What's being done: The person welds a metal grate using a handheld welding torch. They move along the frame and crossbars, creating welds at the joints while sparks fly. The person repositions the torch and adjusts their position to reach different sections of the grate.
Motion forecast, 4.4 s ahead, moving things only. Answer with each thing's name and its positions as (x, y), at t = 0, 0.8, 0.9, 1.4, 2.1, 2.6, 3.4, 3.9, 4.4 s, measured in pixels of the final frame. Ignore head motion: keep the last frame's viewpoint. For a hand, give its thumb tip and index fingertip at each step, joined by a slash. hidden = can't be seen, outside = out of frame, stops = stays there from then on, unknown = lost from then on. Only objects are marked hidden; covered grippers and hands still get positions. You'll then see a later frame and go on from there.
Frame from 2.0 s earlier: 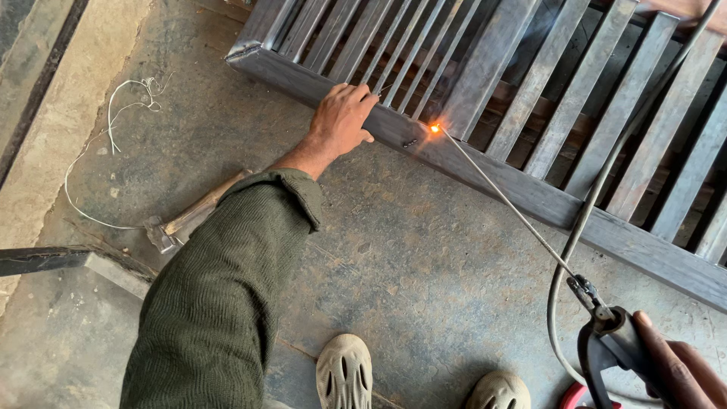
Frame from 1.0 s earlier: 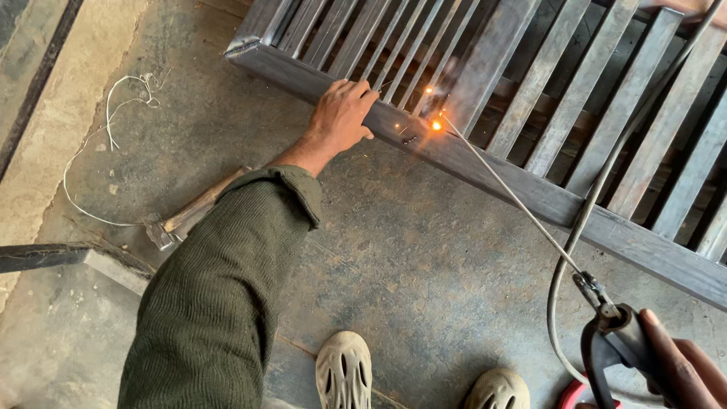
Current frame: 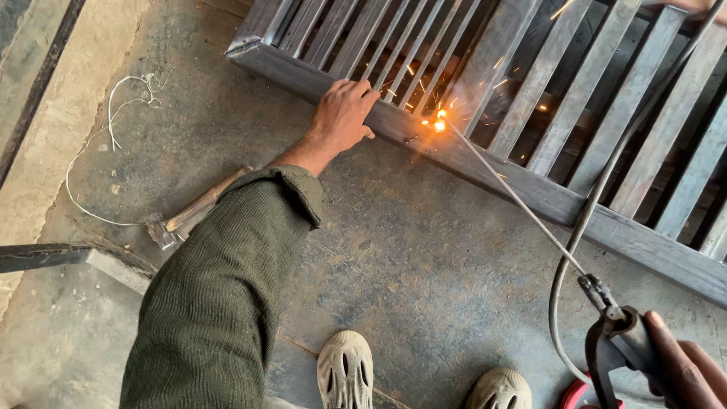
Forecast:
black welding electrode holder with rod: (626, 331) (615, 326) (623, 332) (617, 327) (620, 328) (614, 325) (612, 324) (621, 324) (610, 324)
right hand: (653, 369)/(652, 308) (643, 385)/(640, 317) (660, 376)/(645, 316) (627, 382)/(643, 312) (617, 383)/(647, 316) (635, 379)/(641, 313) (638, 377)/(642, 313) (643, 370)/(646, 313) (642, 374)/(638, 315)

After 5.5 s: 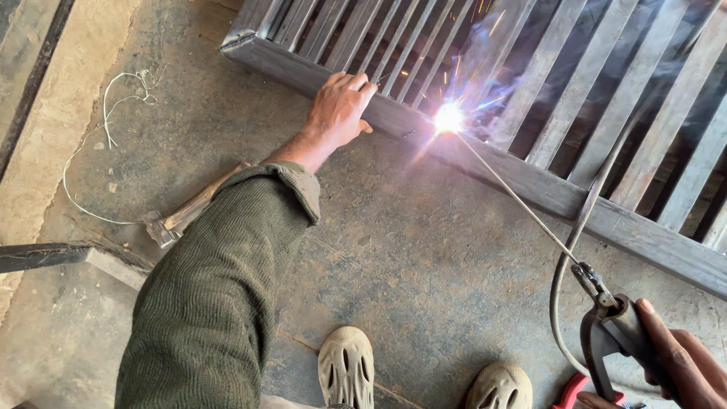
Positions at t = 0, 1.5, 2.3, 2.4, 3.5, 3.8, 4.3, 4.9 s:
black welding electrode holder with rod: (619, 318) (601, 313) (599, 322) (601, 322) (614, 340) (604, 334) (609, 328) (610, 326)
left hand: (369, 130)/(372, 86) (367, 139)/(370, 95) (367, 145)/(370, 102) (367, 145)/(370, 103) (366, 147)/(370, 104) (366, 145)/(369, 100) (367, 139)/(372, 93) (359, 142)/(364, 98)
right hand: (643, 372)/(648, 308) (565, 381)/(612, 287) (570, 392)/(619, 304) (572, 391)/(621, 304) (602, 406)/(637, 323) (573, 396)/(627, 317) (581, 398)/(636, 315) (585, 391)/(628, 309)

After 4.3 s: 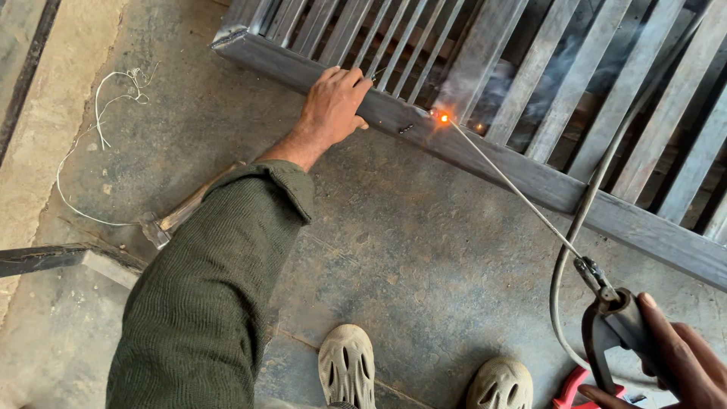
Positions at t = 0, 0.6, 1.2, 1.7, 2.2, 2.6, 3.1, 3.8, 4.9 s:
black welding electrode holder with rod: (620, 312) (620, 311) (607, 316) (607, 320) (615, 328) (606, 325) (608, 322) (613, 322) (603, 325)
left hand: (365, 129)/(367, 82) (358, 133)/(360, 88) (359, 137)/(360, 94) (358, 141)/(360, 99) stops
right hand: (592, 382)/(648, 298) (597, 376)/(639, 292) (574, 380)/(629, 296) (580, 390)/(629, 304) (582, 397)/(635, 311) (576, 396)/(626, 311) (581, 396)/(633, 308) (577, 386)/(635, 303) (576, 394)/(626, 307)

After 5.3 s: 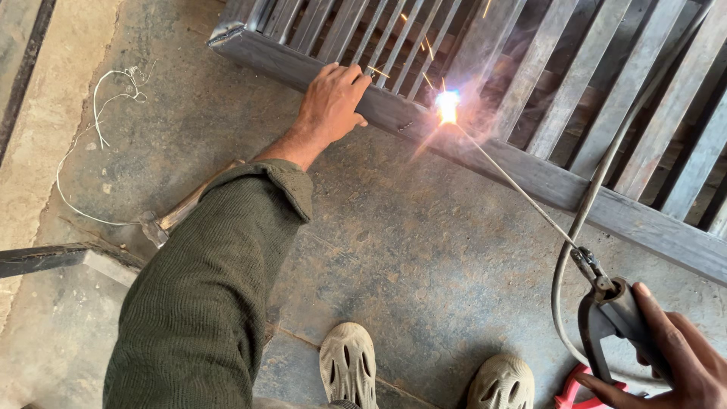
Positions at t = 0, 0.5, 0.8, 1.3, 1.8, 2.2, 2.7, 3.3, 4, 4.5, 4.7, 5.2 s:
black welding electrode holder with rod: (617, 302) (614, 303) (616, 304) (616, 303) (618, 309) (612, 315) (618, 316) (618, 317) (613, 328) (607, 327) stops
left hand: (365, 124)/(366, 79) (364, 126)/(364, 81) (366, 123)/(368, 77) (362, 125)/(364, 79) (361, 128)/(364, 82) (359, 133)/(361, 88) (360, 134)/(362, 88) (359, 136)/(360, 91) (356, 129)/(364, 88) (358, 146)/(359, 101) stops
right hand: (587, 371)/(640, 285) (586, 372)/(639, 286) (584, 370)/(643, 286) (584, 372)/(639, 286) (586, 379)/(645, 294) (584, 387)/(637, 299) (587, 390)/(645, 305) (582, 388)/(644, 304) (580, 394)/(639, 318) (579, 400)/(630, 311) (573, 397)/(627, 307) (580, 399)/(632, 311)

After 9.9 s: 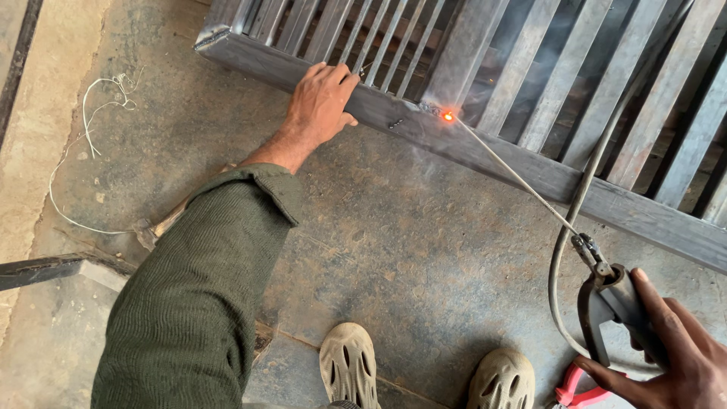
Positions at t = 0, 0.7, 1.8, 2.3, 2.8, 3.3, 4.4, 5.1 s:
black welding electrode holder with rod: (616, 289) (616, 291) (621, 292) (631, 306) outside outside outside (725, 79)
left hand: (354, 124)/(354, 77) (352, 121)/(354, 76) (360, 113)/(360, 64) (372, 106)/(376, 56) (377, 97)/(379, 42) (365, 90)/(374, 38) (319, 116)/(331, 105) (335, 175)/(348, 134)
right hand: (589, 356)/(638, 272) (581, 350)/(640, 272) (585, 356)/(649, 279) (577, 367)/(678, 294) (684, 325)/outside (674, 303)/outside outside outside

